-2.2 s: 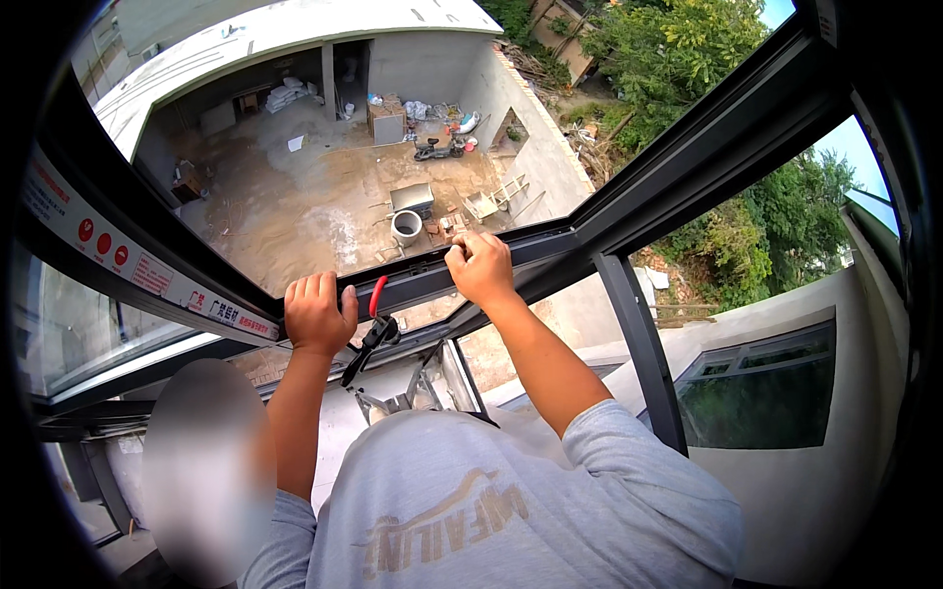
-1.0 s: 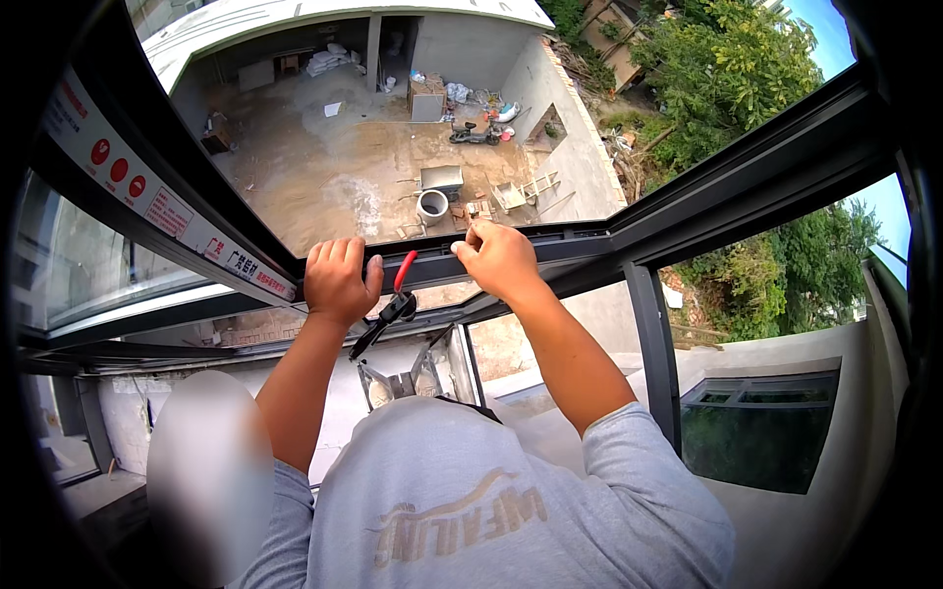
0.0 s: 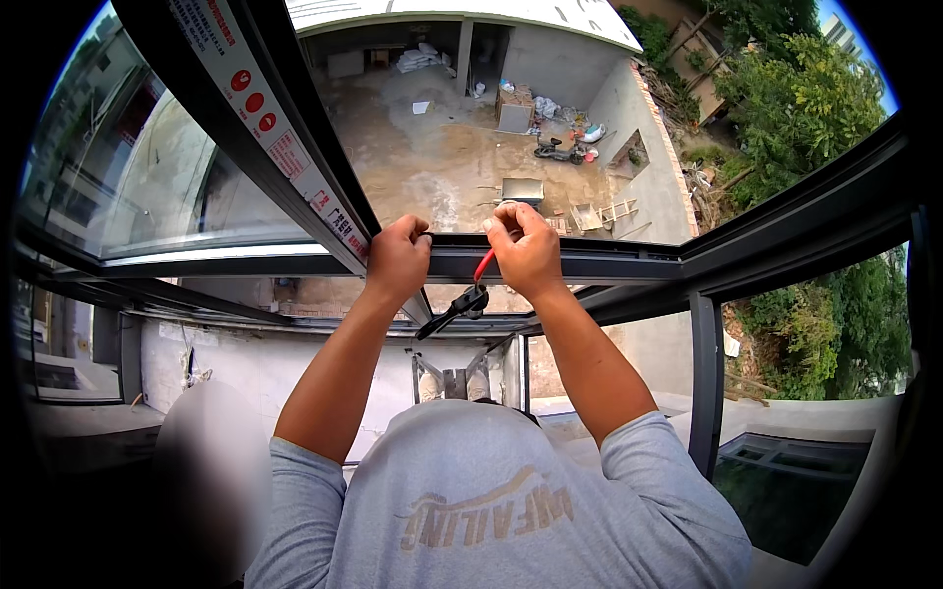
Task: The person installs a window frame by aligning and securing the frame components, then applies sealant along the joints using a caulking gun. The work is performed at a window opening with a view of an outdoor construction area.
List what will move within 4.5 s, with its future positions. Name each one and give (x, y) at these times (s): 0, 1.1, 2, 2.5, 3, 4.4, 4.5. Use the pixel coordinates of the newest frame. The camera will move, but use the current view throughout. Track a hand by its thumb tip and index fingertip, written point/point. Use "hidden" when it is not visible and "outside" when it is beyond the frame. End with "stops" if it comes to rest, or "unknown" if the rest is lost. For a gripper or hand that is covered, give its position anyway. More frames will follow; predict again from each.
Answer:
left hand: (431, 240)/(428, 231) (340, 154)/(328, 123) unknown
right hand: (494, 225)/(499, 221) (558, 215)/(557, 217) unknown

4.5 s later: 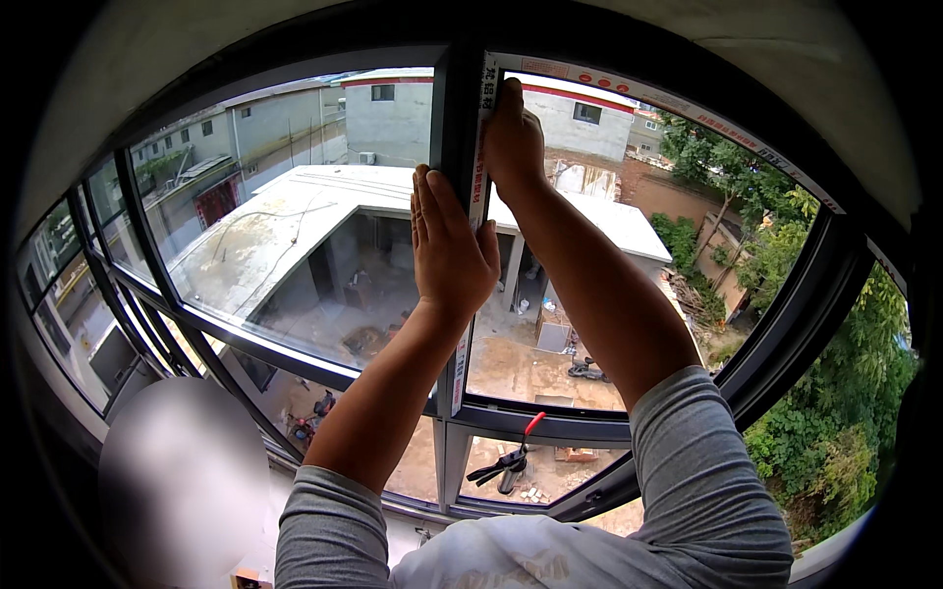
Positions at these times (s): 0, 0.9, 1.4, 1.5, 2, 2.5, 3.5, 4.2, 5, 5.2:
long dark aluminium glazing bead: (476, 214) (476, 214) (469, 234) (471, 232) (465, 232) hidden hidden hidden (483, 251) (512, 279)
printed protective film strip: (479, 206) (479, 206) (473, 233) (475, 232) (469, 231) hidden hidden hidden (489, 250) (517, 278)
left hand: (487, 223)/(429, 175) (472, 313)/(427, 273) unknown
right hand: (520, 84)/(469, 123) (500, 173)/(463, 200) (453, 93)/(492, 126) (449, 87)/(487, 125) (464, 78)/(491, 116) (521, 162)/(540, 127) (431, 182)/(436, 143) (431, 180)/(434, 145) (443, 180)/(450, 161) (481, 210)/(485, 189)

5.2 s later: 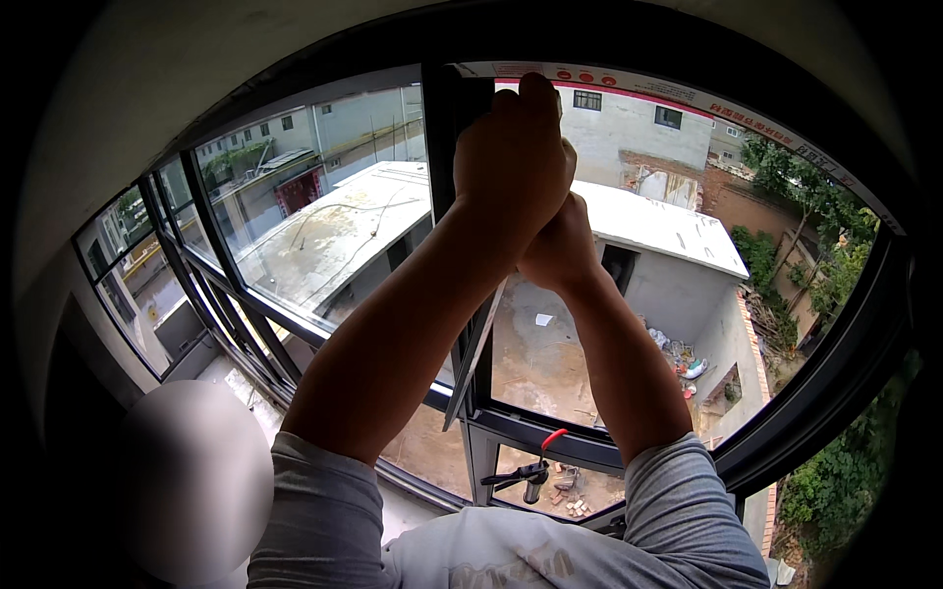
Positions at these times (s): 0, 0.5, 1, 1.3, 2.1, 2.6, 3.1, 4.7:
long dark aluminium glazing bead: (494, 294) (439, 417) (414, 494) (438, 467) (402, 472) (393, 469) (398, 473) (393, 485)
printed protective film strip: (497, 294) (438, 420) (398, 507) hidden hidden (404, 469) (404, 469) (420, 438)
left hand: (553, 134)/(529, 103) (494, 349)/(492, 352) (468, 461)/(466, 461) (450, 475)/(443, 468) (407, 479)/(396, 476) (397, 478)/(389, 471) (403, 481)/(390, 471) (407, 503)/(397, 494)
right hand: (490, 219)/(496, 199) (477, 410)/(483, 388) (473, 443)/(468, 440) (448, 448)/(450, 452) (413, 461)/(406, 455) (405, 460)/(412, 463) (400, 457)/(405, 461) (413, 417)/(407, 423)

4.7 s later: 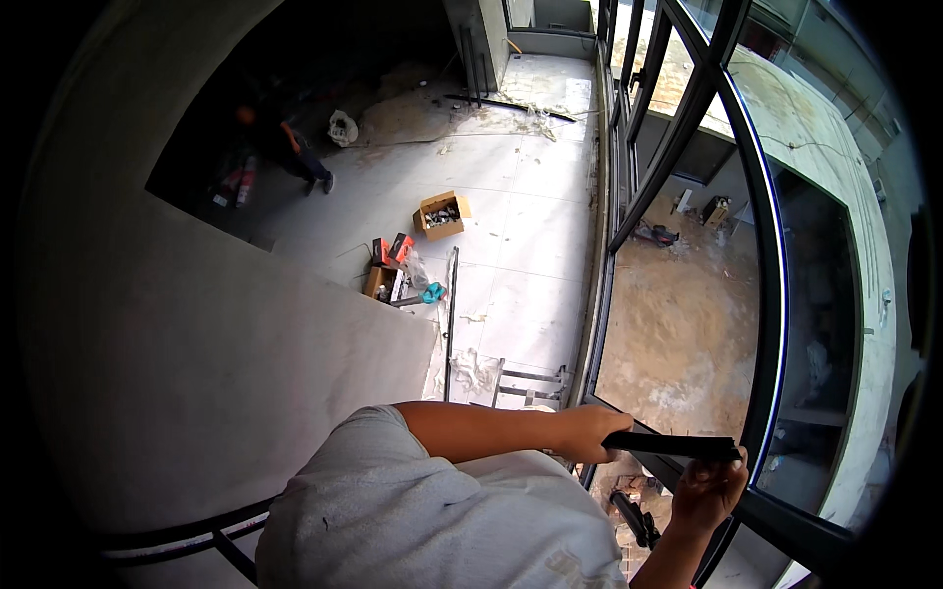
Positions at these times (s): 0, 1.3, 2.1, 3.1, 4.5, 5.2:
long dark aluminium glazing bead: (637, 442) (469, 166) (570, 189) (678, 306) (653, 355) (642, 413)
printed protective film strip: (710, 468) (561, 410) (571, 512) hidden hidden (739, 529)
left hand: (612, 455)/(621, 435) (483, 119)/(486, 142) (592, 216)/(579, 222) (655, 349)/(644, 344) (626, 391)/(615, 382) (617, 438)/(612, 430)
right hand: (739, 459)/(731, 455) (596, 540)/(599, 548) (595, 550)/(594, 550) unknown

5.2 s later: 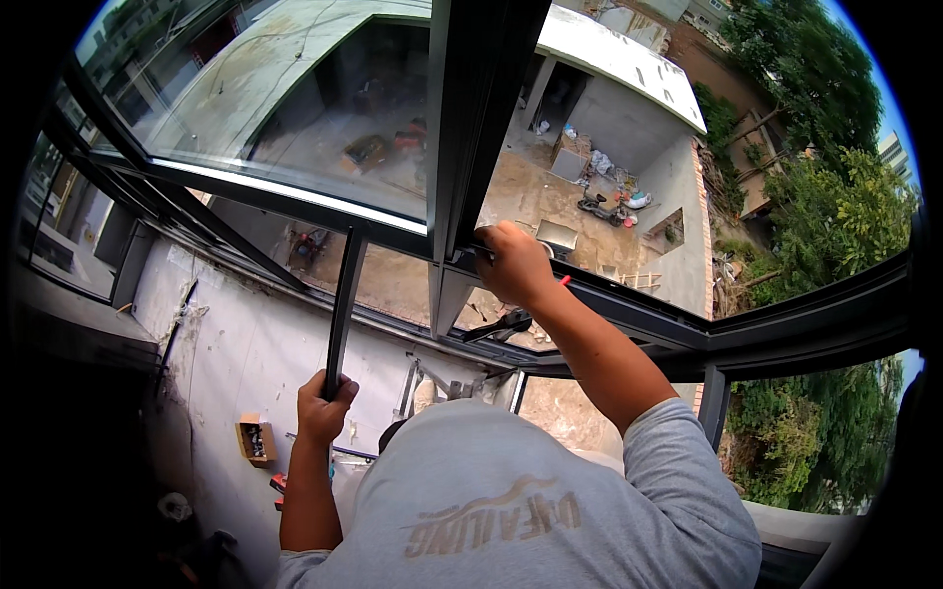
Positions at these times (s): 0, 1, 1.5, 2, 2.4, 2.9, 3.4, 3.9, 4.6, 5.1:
printed protective film strip: (483, 250) (473, 261) (472, 259) hidden hidden hidden hidden hidden hidden (527, 365)
right hand: (481, 250)/(485, 244) (475, 267)/(467, 255) (473, 267)/(464, 255) (473, 267)/(462, 254) (476, 269)/(468, 257) (470, 260)/(468, 252) (462, 268)/(469, 249) (471, 261)/(463, 251) (463, 279)/(471, 273) (516, 370)/(520, 365)

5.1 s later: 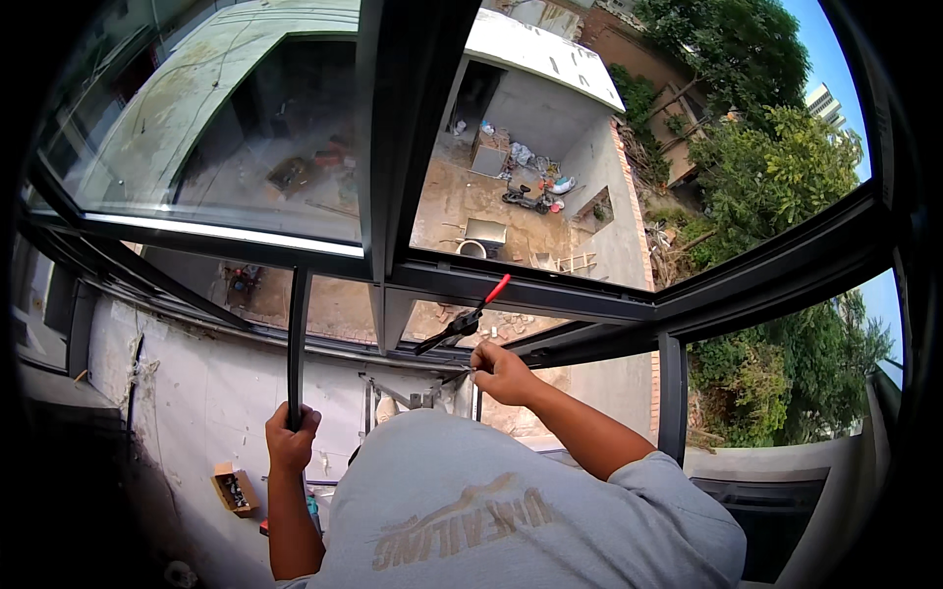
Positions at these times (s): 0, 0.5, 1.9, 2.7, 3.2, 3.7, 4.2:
long dark aluminium glazing bead: (295, 395) (328, 361) (790, 478) (743, 501) (738, 497) (738, 497) hidden
left hand: (315, 414)/(309, 418) (353, 392)/(349, 384) (486, 347)/(487, 355) (456, 336)/(457, 343) (457, 340)/(458, 342) (479, 346)/(486, 320) (669, 57)/(635, 41)
right hand: (473, 374)/(476, 368) (529, 408)/(533, 409) (672, 499)/(678, 509) (665, 524)/(674, 525) (669, 546)/(676, 542) (753, 416)/(751, 410) (875, 184)/(841, 152)

